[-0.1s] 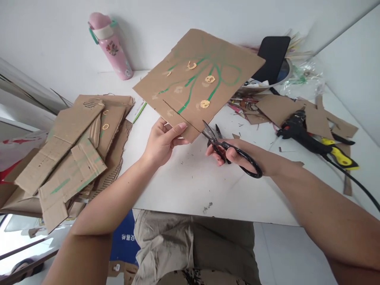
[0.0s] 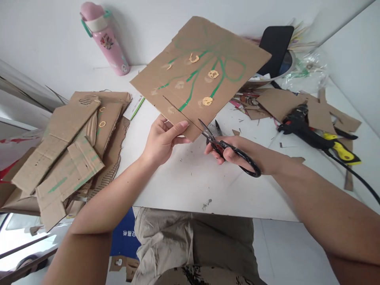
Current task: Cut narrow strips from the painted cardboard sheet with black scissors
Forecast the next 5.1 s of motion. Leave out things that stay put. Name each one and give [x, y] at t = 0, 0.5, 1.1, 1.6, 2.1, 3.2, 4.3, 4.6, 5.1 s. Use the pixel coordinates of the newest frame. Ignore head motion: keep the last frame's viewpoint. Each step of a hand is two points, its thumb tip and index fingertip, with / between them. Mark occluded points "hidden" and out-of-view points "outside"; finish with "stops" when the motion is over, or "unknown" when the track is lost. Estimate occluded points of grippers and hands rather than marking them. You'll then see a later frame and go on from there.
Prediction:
painted cardboard sheet: [199, 74] [201, 73] [206, 68] [207, 66] [207, 60] [210, 59] [206, 61] [218, 65] [216, 62]
black scissors: [224, 147] [224, 149] [227, 150] [226, 151] [224, 151] [221, 153] [220, 153] [225, 155] [224, 157]
left hand: [195, 122]/[181, 114] [196, 123]/[180, 116] [196, 126]/[178, 117] [200, 126]/[181, 117] [200, 127]/[179, 117] [203, 124]/[194, 138] [196, 119]/[190, 139] [204, 124]/[196, 147] [202, 125]/[196, 147]
right hand: [223, 151]/[206, 156] [216, 157]/[215, 161] [226, 157]/[211, 160] [205, 159]/[216, 160] [199, 158]/[222, 160] [200, 160]/[225, 157] [209, 160]/[221, 163] [212, 159]/[222, 165] [207, 163]/[227, 167]

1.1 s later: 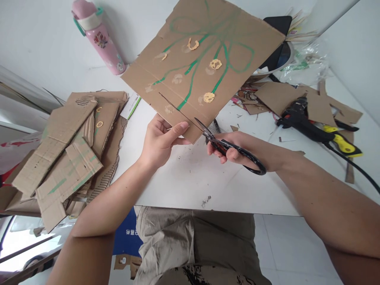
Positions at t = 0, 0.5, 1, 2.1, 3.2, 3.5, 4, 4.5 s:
painted cardboard sheet: [201, 62] [201, 60] [201, 54] [203, 52] [199, 54] [212, 58] [209, 54] [212, 62]
black scissors: [224, 146] [224, 147] [222, 147] [219, 149] [218, 149] [222, 151] stops
left hand: [192, 123]/[175, 114] [196, 123]/[177, 114] [196, 123]/[176, 114] [199, 119]/[192, 135] [191, 115]/[187, 136] [199, 120]/[193, 144] [197, 120]/[194, 144] [202, 124]/[193, 147]
right hand: [223, 153]/[209, 156] [202, 156]/[214, 156] [196, 155]/[221, 157] [198, 157]/[223, 154] [206, 157]/[220, 159] [208, 155]/[220, 161] [203, 159]/[225, 163] [204, 160]/[209, 164]

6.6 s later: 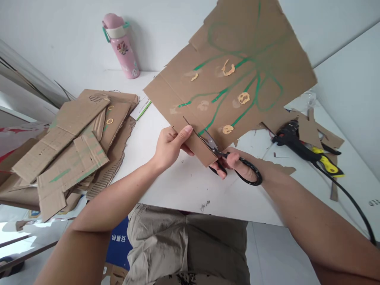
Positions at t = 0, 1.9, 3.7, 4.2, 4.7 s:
painted cardboard sheet: [230, 82] [228, 88] [238, 87] stops
left hand: [201, 122]/[195, 140] [203, 124]/[195, 146] [212, 129]/[200, 156] [214, 130]/[195, 159] [200, 121]/[190, 145]
right hand: [228, 155]/[218, 172] [214, 157]/[198, 165] [210, 161]/[189, 163] [212, 161]/[190, 164] unknown

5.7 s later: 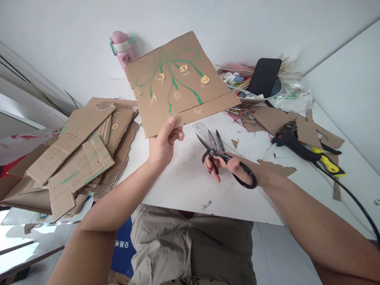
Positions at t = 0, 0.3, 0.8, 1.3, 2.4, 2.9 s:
painted cardboard sheet: [176, 83] [180, 79] [191, 81] [190, 76] [191, 71] [194, 53]
black scissors: [224, 157] [214, 160] [216, 160] [214, 158] [215, 158] [213, 165]
left hand: [178, 112]/[174, 124] [197, 124]/[191, 139] [204, 131]/[199, 144] [205, 131]/[198, 145] [200, 138]/[190, 154] [185, 121]/[177, 128]
right hand: [227, 162]/[208, 168] [216, 162]/[202, 165] [219, 159]/[195, 159] [203, 154]/[201, 161] [202, 155]/[208, 167] [220, 172]/[208, 171]

